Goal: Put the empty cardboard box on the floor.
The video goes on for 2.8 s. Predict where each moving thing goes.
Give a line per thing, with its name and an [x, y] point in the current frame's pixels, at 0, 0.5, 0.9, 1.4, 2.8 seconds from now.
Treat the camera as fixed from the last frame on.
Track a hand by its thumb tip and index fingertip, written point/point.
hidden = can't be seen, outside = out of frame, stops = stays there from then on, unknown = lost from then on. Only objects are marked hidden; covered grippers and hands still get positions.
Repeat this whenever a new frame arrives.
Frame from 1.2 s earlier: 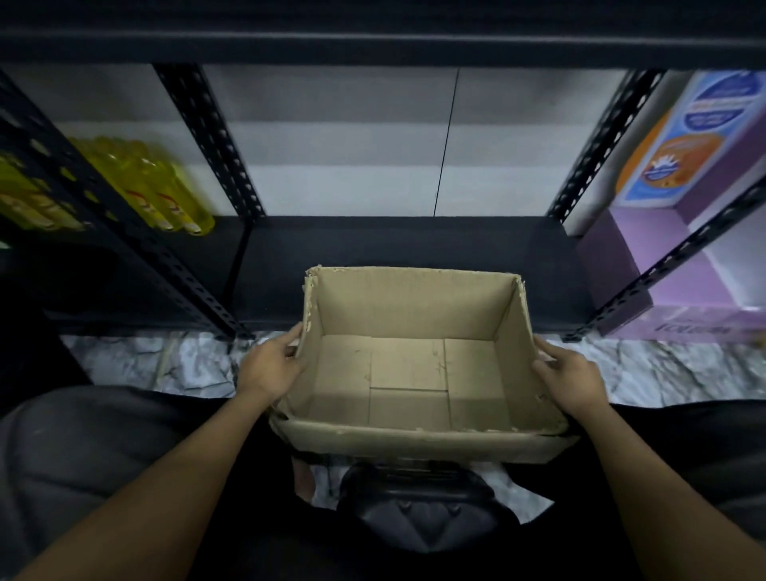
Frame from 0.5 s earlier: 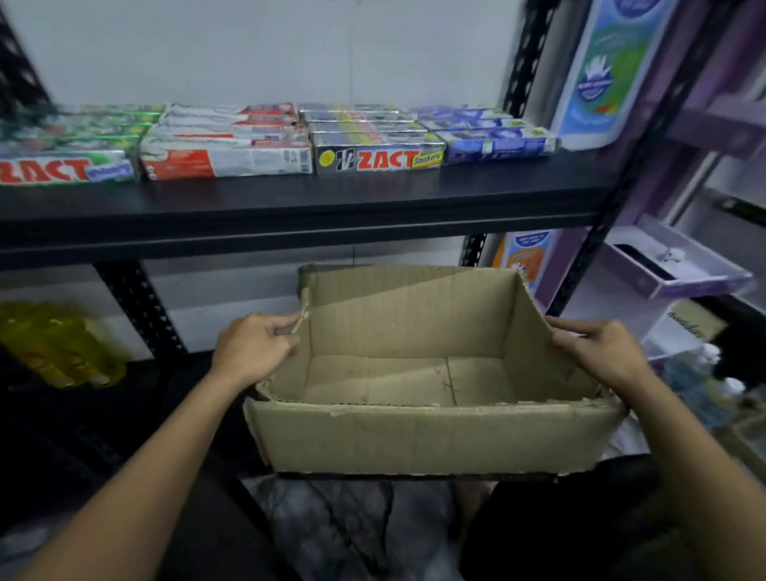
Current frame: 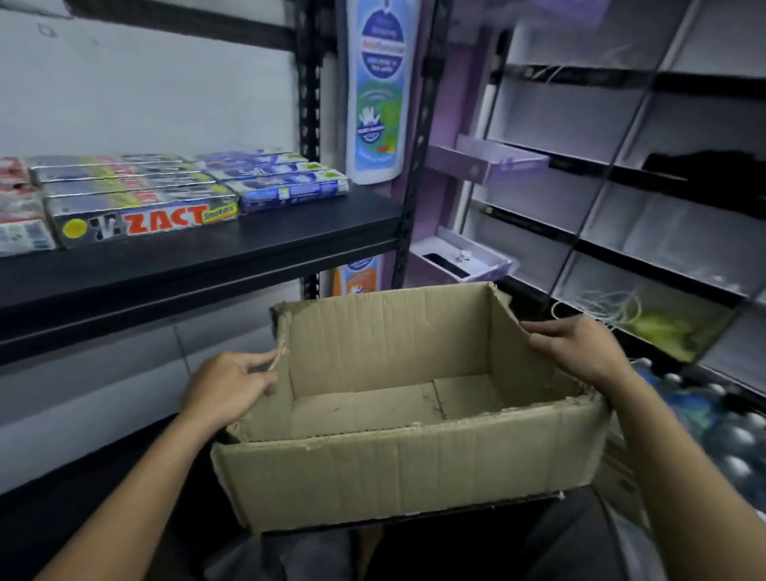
empty brown cardboard box: [405, 405] [554, 380] [629, 351] [586, 414] [473, 448]
left hand: [273, 383]/[286, 352] [422, 309]/[423, 281] [500, 271]/[502, 244] [486, 354]/[496, 338] [408, 451]/[387, 429]
right hand: [528, 338]/[517, 324] [747, 332]/[736, 316] outside [727, 470]/[732, 456] [543, 512]/[554, 497]

